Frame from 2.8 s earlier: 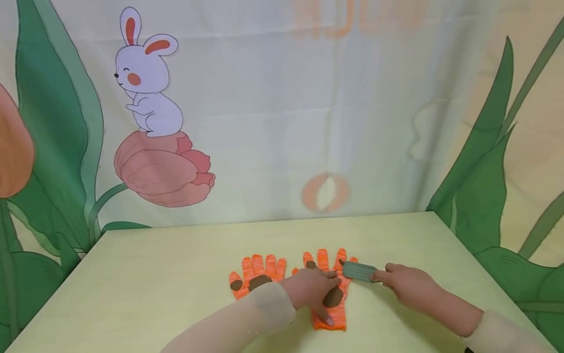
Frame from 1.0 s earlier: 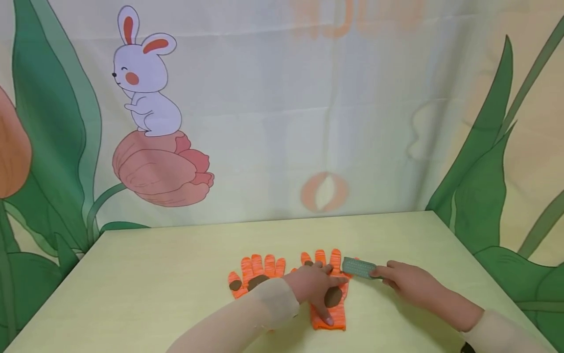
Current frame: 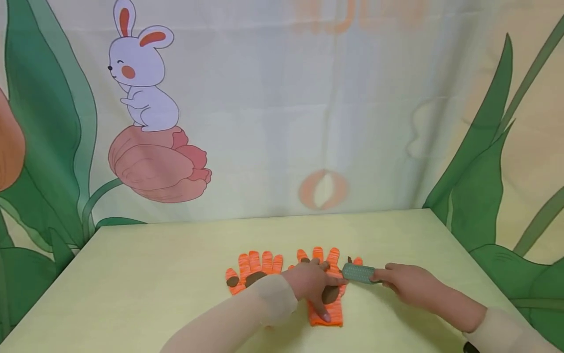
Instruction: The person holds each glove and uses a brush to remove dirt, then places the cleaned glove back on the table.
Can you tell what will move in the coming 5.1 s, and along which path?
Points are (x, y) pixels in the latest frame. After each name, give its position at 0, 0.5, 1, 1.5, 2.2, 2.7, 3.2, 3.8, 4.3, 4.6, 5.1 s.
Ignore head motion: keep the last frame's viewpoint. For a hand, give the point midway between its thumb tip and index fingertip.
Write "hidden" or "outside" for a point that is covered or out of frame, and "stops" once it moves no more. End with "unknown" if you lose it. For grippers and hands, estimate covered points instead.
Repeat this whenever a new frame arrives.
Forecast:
green cleaning brush: (359, 274) (357, 272) (357, 260) (348, 264) (361, 245) (347, 262) (351, 264) (355, 260) (351, 257) (353, 257) (341, 265)
right hand: (359, 272) (358, 270) (357, 265) (353, 263) (358, 251) (348, 262) (353, 262) (354, 261) (349, 258) (351, 260) (345, 263)

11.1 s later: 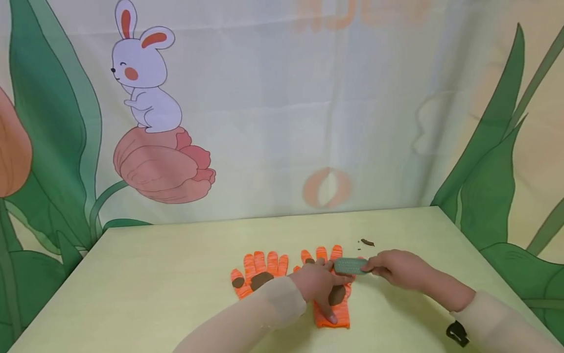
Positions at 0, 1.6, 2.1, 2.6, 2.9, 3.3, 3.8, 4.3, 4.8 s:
green cleaning brush: (351, 266) (354, 255) (354, 258) (353, 261) (351, 264) (357, 262) (365, 247) (362, 243) (346, 256)

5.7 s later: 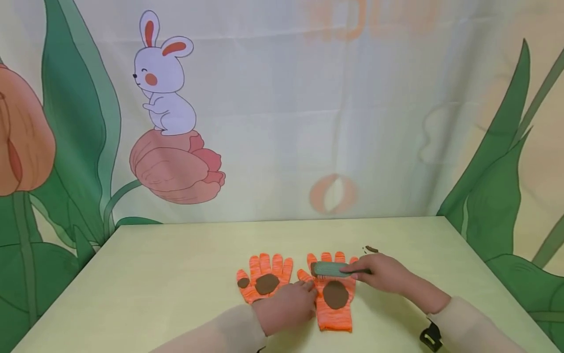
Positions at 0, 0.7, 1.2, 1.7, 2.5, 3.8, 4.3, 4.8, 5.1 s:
green cleaning brush: (331, 269) (328, 270) (326, 269) (334, 259) (331, 267) (332, 256) (335, 271) (332, 254) (328, 261)
right hand: (334, 263) (327, 260) (326, 259) (331, 258) (332, 259) (332, 254) (334, 261) (331, 250) (326, 254)

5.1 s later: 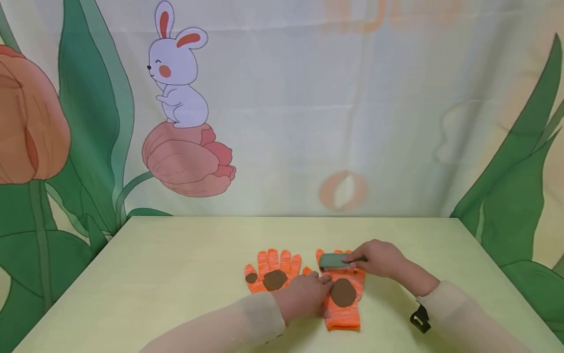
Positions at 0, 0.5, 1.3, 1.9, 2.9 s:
green cleaning brush: (337, 260) (338, 265) (336, 244) (336, 240) (335, 262)

